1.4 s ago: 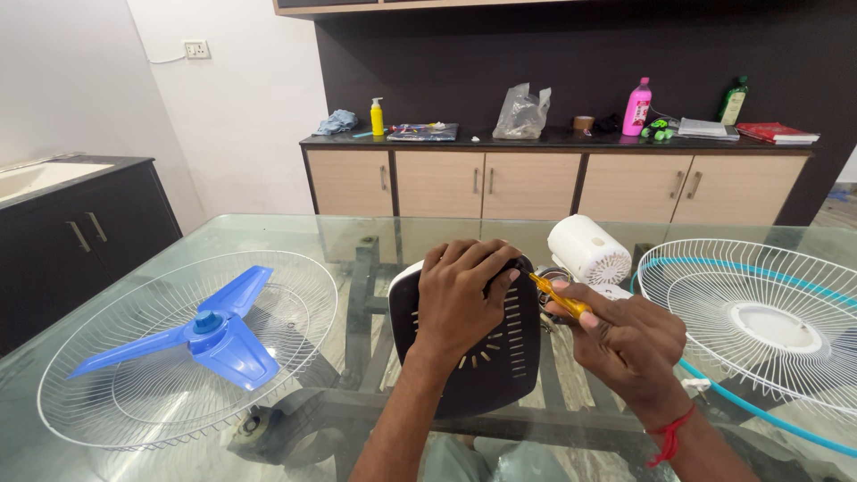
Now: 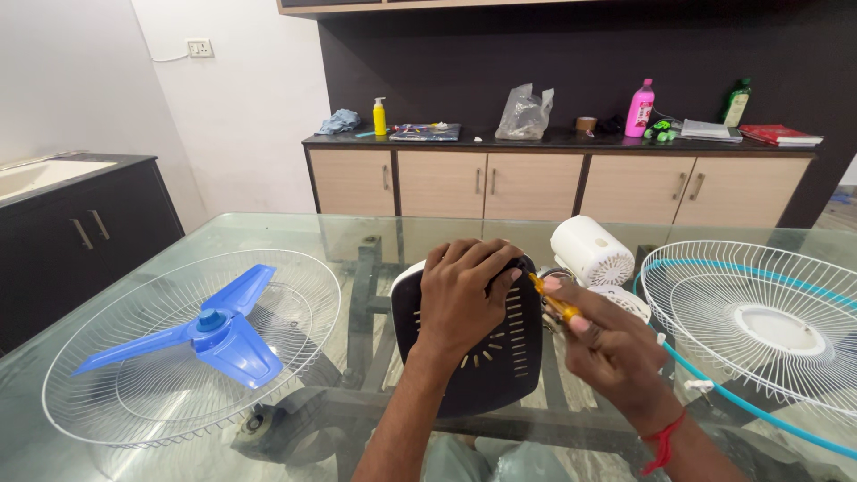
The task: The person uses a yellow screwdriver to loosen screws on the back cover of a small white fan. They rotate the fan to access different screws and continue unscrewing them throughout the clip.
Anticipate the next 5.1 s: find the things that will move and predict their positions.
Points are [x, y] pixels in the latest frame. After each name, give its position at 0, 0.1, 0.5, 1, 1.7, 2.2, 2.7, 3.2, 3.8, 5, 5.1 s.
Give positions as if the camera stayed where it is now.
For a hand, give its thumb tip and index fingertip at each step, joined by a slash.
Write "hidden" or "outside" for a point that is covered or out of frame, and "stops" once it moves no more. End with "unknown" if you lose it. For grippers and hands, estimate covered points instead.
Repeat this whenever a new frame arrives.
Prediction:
yellow screwdriver: [554, 299] [557, 300] [570, 284] [551, 278] [544, 276] [541, 280] [545, 282] [605, 265] [639, 329] [638, 306] [641, 297]
left hand: [516, 271]/[516, 251] [517, 271]/[517, 251] [515, 273]/[515, 252] [517, 271]/[504, 243] [516, 271]/[505, 243] [516, 270]/[504, 244] [516, 271]/[506, 243] [515, 297]/[514, 246] [472, 280]/[479, 239] [426, 290]/[429, 260] [427, 288]/[430, 258]
right hand: [559, 319]/[575, 314] [568, 315]/[584, 315] [579, 295]/[610, 306] [572, 308]/[562, 285] [554, 299]/[553, 278] [543, 298]/[550, 281] [545, 289]/[549, 278] [600, 276]/[597, 255] [636, 343]/[641, 337] [629, 321]/[644, 333] [629, 314]/[645, 326]

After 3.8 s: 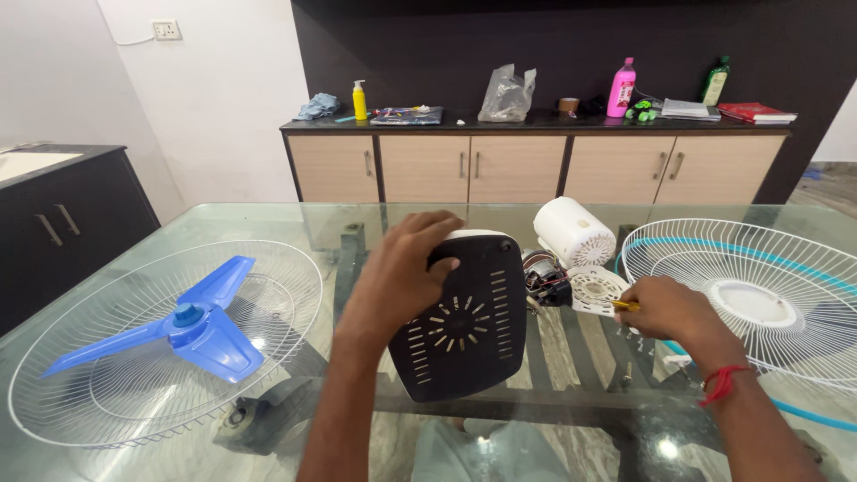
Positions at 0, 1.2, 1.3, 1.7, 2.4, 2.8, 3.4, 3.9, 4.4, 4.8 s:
yellow screwdriver: [624, 305] [623, 282] [625, 273] [638, 248] [618, 227] [550, 256] [462, 261] [461, 264] stops
white fan base with black vented cover: [459, 317] [466, 315] [466, 314] [469, 313] [473, 307] [474, 306] [470, 311] stops
left hand: [455, 262]/[462, 220] [409, 274]/[411, 243] [410, 272]/[412, 241] [412, 285]/[413, 239] [414, 281]/[420, 232] [418, 282]/[421, 235] [413, 281]/[421, 240] stops
right hand: [621, 319]/[625, 313] [614, 298]/[629, 309] [614, 290]/[630, 302] [610, 272]/[621, 278] [597, 237]/[595, 244] [524, 268]/[522, 269] [437, 277]/[440, 271] [432, 270]/[435, 263] [427, 266]/[432, 256] [428, 266]/[441, 265]

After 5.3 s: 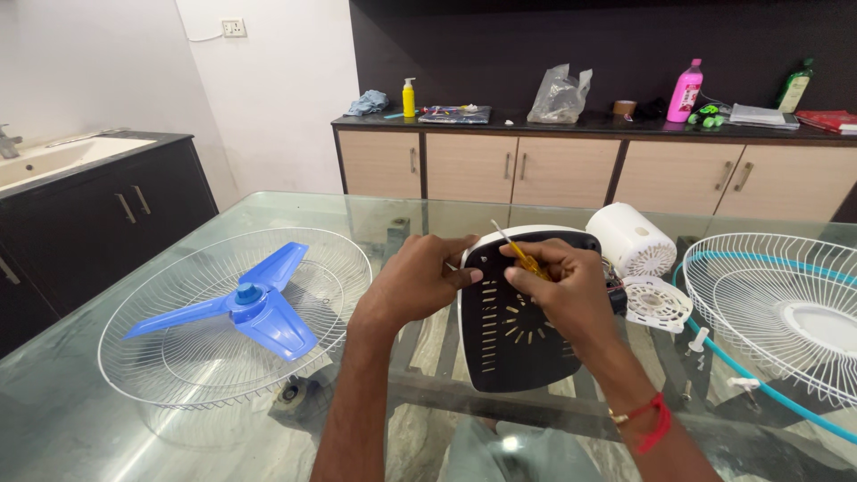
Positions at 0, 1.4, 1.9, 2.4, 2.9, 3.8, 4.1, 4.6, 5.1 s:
yellow screwdriver: [526, 261] [524, 282] [531, 284] [532, 278] [521, 280] [531, 272] [541, 276] stops
left hand: [478, 276]/[479, 237] [500, 280]/[487, 243] [501, 277]/[484, 242] [496, 282]/[480, 238] [491, 277]/[480, 236] [500, 271]/[486, 234] stops
right hand: [508, 272]/[504, 248] [521, 291]/[530, 278] [521, 287]/[532, 275] [527, 288]/[516, 254] [518, 296]/[530, 285] [532, 287]/[531, 262] [535, 285]/[547, 271] [531, 286]/[547, 254] [540, 287]/[548, 273]

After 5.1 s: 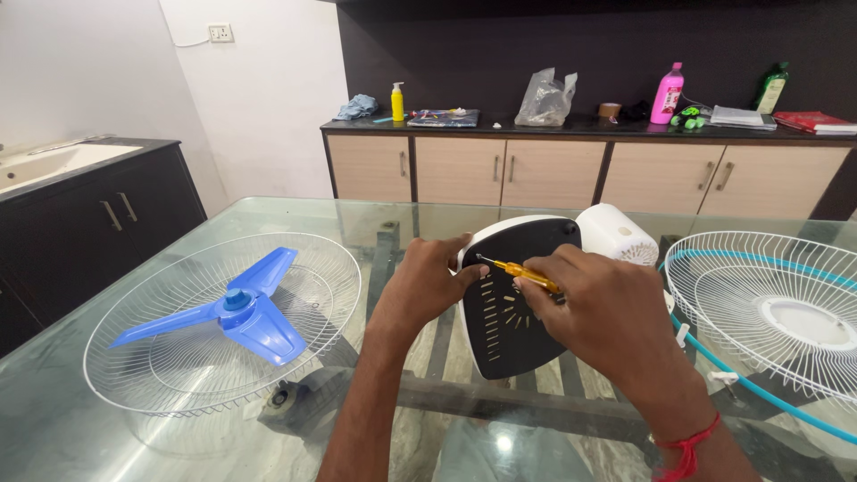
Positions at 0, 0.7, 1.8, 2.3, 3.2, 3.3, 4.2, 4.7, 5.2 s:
right hand: [522, 286]/[531, 272] [529, 286]/[523, 265] [515, 278]/[509, 256] [520, 288]/[514, 257] [518, 284]/[517, 256] [518, 280]/[515, 252] [509, 283]/[516, 264] stops

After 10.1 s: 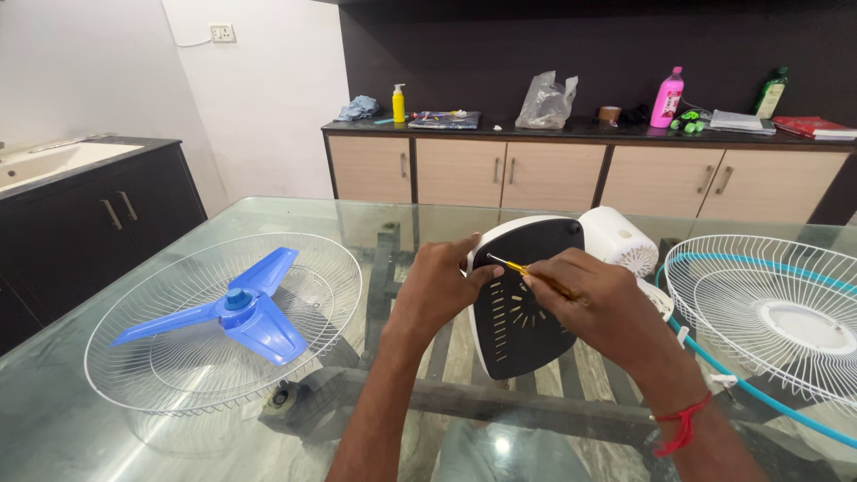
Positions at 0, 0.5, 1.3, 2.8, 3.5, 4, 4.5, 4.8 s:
right hand: [533, 287]/[531, 271] [525, 290]/[529, 271] [525, 284]/[534, 292] [523, 282]/[531, 259] [519, 287]/[524, 261] [522, 283]/[533, 268] [523, 282]/[530, 268] [521, 267]/[533, 265]

